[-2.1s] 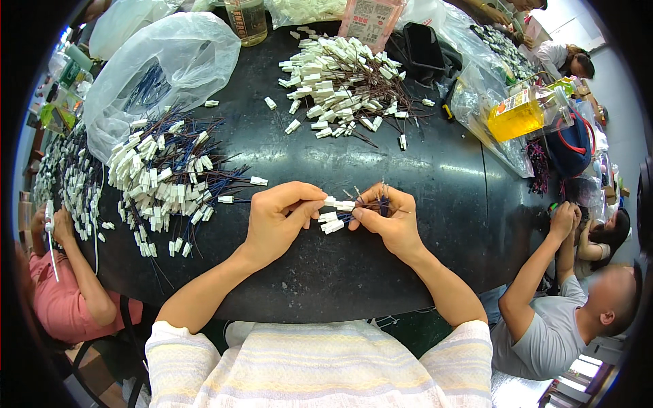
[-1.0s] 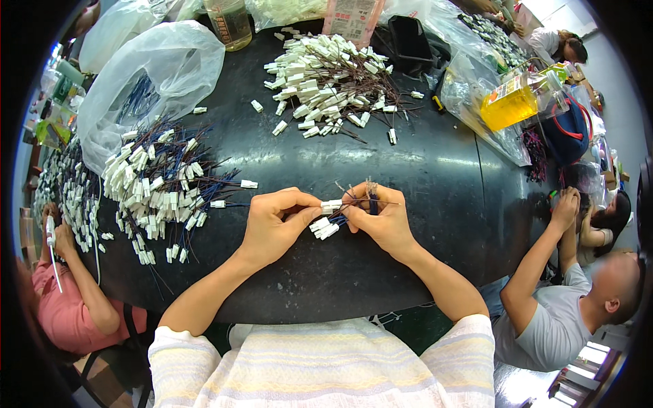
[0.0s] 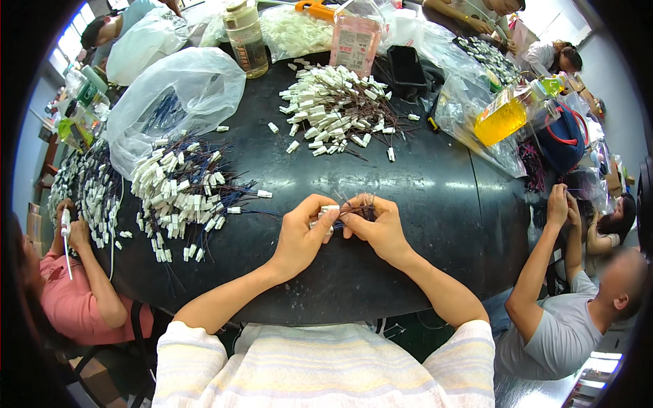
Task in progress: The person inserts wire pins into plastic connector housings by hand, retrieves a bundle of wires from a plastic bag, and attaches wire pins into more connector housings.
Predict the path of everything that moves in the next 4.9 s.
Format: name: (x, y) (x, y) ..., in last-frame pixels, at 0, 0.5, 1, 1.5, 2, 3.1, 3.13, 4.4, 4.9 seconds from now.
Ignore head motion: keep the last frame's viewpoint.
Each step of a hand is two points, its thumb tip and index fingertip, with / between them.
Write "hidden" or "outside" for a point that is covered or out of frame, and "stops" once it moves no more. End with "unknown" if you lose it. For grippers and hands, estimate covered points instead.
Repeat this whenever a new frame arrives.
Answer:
bundle of blue wires: (365, 210) (397, 195) (395, 183) (381, 201) (378, 203) (372, 211) (372, 211) (387, 200) (368, 217)
bunch of wired white connectors: (326, 219) (209, 156) hidden hidden hidden hidden hidden hidden hidden
white connector with wire: (292, 147) (292, 147) (292, 147) (313, 191) (322, 205) (331, 214) (331, 214) (328, 213) (343, 236)
left hand: (336, 210)/(336, 211) (214, 160)/(209, 151) (258, 156)/(257, 144) (312, 192)/(311, 186) (321, 209)/(323, 198) (327, 217)/(332, 208) (328, 217)/(332, 208) (323, 217)/(329, 208) (337, 239)/(339, 233)
right hand: (346, 214)/(345, 211) (390, 187)/(383, 191) (385, 179)/(379, 183) (363, 199)/(364, 200) (359, 209)/(362, 211) (353, 218)/(355, 215) (352, 217)/(354, 215) (371, 201)/(369, 201) (352, 235)/(354, 234)

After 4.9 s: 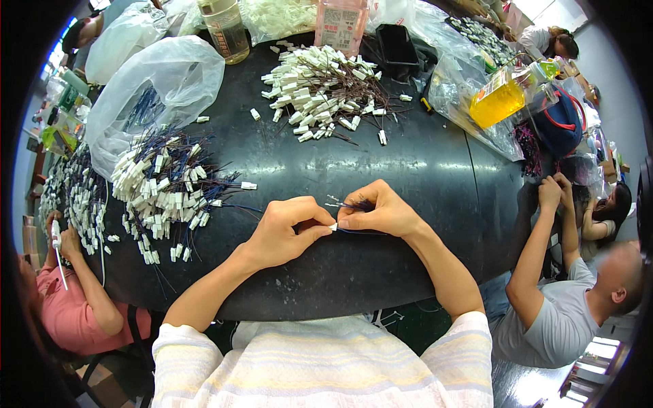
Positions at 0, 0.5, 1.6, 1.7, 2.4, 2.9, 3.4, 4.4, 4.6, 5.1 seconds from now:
bundle of blue wires: (359, 205) (360, 205) (375, 182) (372, 191) (362, 200) (358, 203) (368, 192) (355, 198) stops
white connector with wire: (333, 226) (333, 219) (223, 216) stops
white connector with wire: (255, 114) (255, 114) (267, 144) (296, 180) (317, 206) (326, 208) (332, 196) (337, 225) (330, 223) (326, 212)
white connector with wire: hidden hidden hidden hidden hidden hidden (306, 143) (319, 197) (326, 202) (323, 193)
left hand: (327, 230)/(329, 223) (322, 222)/(326, 218) (259, 146)/(259, 142) (293, 186)/(293, 177) (310, 212)/(315, 203) (317, 212)/(323, 203) (304, 146)/(302, 139) (314, 202)/(317, 194) (316, 208)/(321, 200) (309, 176)/(316, 165)
right hand: (343, 225)/(345, 223) (344, 221)/(345, 224) (354, 185)/(356, 186) (350, 194)/(352, 195) (340, 207)/(344, 205) (340, 209)/(344, 205) (347, 195)/(350, 195) (349, 203)/(346, 209) (348, 206)/(344, 212) (340, 202)/(338, 207)

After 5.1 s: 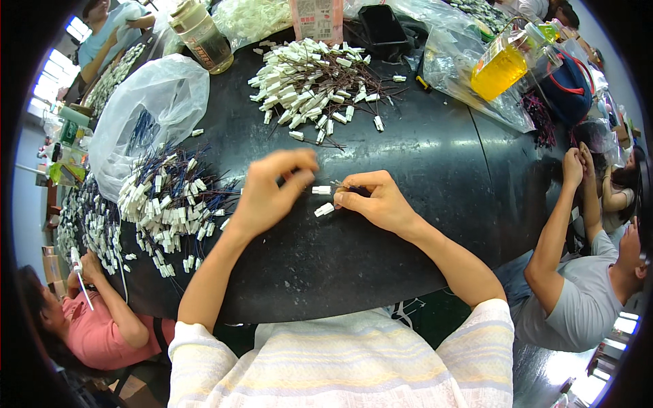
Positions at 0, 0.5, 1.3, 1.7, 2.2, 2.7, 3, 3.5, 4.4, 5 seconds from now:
white connector with wire: (324, 209) (319, 209) (318, 217) (319, 216) (321, 214) (317, 216) (318, 218) (321, 225) (319, 232) (321, 233)
white connector with wire: (321, 190) (320, 196) hidden hidden hidden (308, 211) (309, 215) (309, 227) (306, 238) (308, 240)
white connector with wire: (296, 135) (315, 180) (315, 190) (317, 193) (323, 200) (318, 201) (319, 196) (319, 211) (319, 218) (319, 210)
white connector with wire: hidden hidden hidden hidden hidden hidden (305, 141) (313, 191) (320, 209) (320, 201)
white connector with wire: hidden hidden hidden hidden hidden hidden hidden (309, 141) (309, 141) (312, 183)
left hand: (305, 174)/(311, 162) (313, 186)/(312, 179) (309, 196)/(308, 187) (306, 199)/(309, 192) (312, 205)/(315, 201) (309, 161)/(310, 149) (305, 144)/(300, 139) (308, 194)/(313, 188) (315, 210)/(319, 207) (304, 188)/(303, 180)

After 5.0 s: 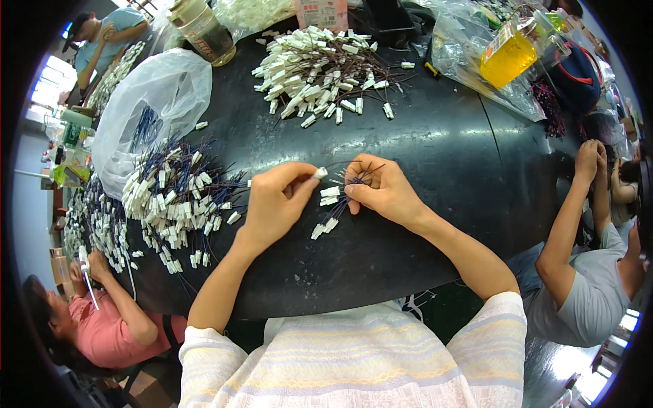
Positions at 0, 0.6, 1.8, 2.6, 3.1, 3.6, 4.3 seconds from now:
white connector with wire: (331, 224) (328, 224) (327, 221) (321, 239) (324, 240) (326, 244) (323, 234)
white connector with wire: (329, 201) (329, 199) (329, 182) (326, 204) (327, 202) (331, 210) (323, 197)
white connector with wire: (330, 192) (332, 190) (330, 177) (325, 200) (325, 198) (324, 197) (321, 195)
white connector with wire: (320, 173) (331, 185) (335, 173) (328, 191) (329, 190) (327, 187) (324, 182)
white connector with wire: hidden hidden (294, 132) (324, 186) (322, 187) (335, 194) (325, 179)
left hand: (312, 179)/(311, 170) (319, 191)/(323, 182) (295, 137)/(290, 129) (315, 188)/(313, 183) (315, 191)/(316, 186) (326, 198)/(331, 193) (310, 126)/(305, 120)

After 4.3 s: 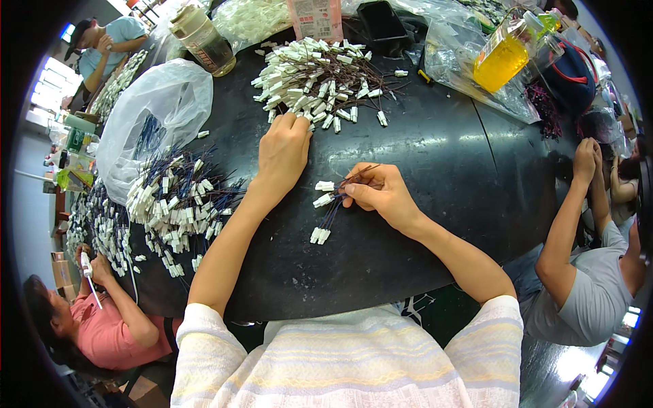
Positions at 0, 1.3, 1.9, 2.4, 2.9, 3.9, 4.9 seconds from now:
bundle of blue wires: (360, 184) (358, 195) (359, 194) (361, 187) (371, 188) (372, 166) (361, 197)
white connector with wire: (323, 237) (326, 245) (333, 248) (337, 250) (339, 246) hidden hidden
white connector with wire: (315, 235) (317, 242) (326, 246) (332, 241) hidden hidden hidden
white connector with wire: (323, 201) (330, 216) (334, 218) (336, 210) hidden hidden hidden
white connector with wire: (321, 199) (324, 214) (322, 206) hidden hidden hidden hidden
white connector with wire: (309, 126) (332, 197) (322, 200) hidden hidden hidden hidden
white connector with wire: hidden hidden hidden hidden hidden (280, 127) (324, 198)
left hand: (312, 133)/(307, 127) (322, 202)/(327, 192) (328, 206)/(332, 182) (343, 211)/(345, 184) (336, 209)/(337, 203) (283, 151)/(280, 141) (325, 201)/(326, 196)
right hand: (348, 190)/(346, 190) (343, 199)/(342, 201) (346, 199)/(343, 199) (350, 189)/(345, 189) (359, 192)/(359, 190) (383, 160)/(367, 159) (351, 199)/(354, 197)

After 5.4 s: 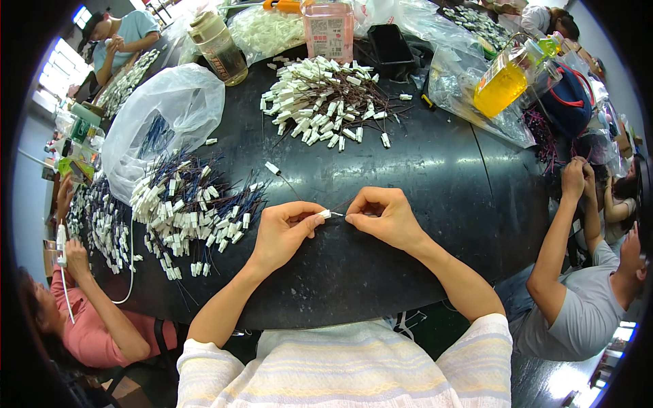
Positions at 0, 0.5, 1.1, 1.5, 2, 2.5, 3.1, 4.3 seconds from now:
white connector with wire: (323, 214) (333, 219) (276, 220) hidden hidden hidden hidden hidden
white connector with wire: (272, 168) (272, 168) (272, 168) (266, 169) (262, 143) (243, 138) hidden hidden
left hand: (322, 218)/(325, 212) (329, 223)/(331, 215) (273, 228)/(270, 219) (265, 228)/(265, 207) (261, 233)/(262, 217) (270, 255)/(270, 242) (259, 272)/(265, 265) (152, 160)/(171, 165)
right hand: (351, 218)/(353, 217) (350, 217)/(350, 215) (364, 202)/(362, 199) (291, 181)/(276, 170) (280, 146)/(268, 141) (257, 137)/(261, 130) (211, 130)/(205, 123) (209, 132)/(200, 134)

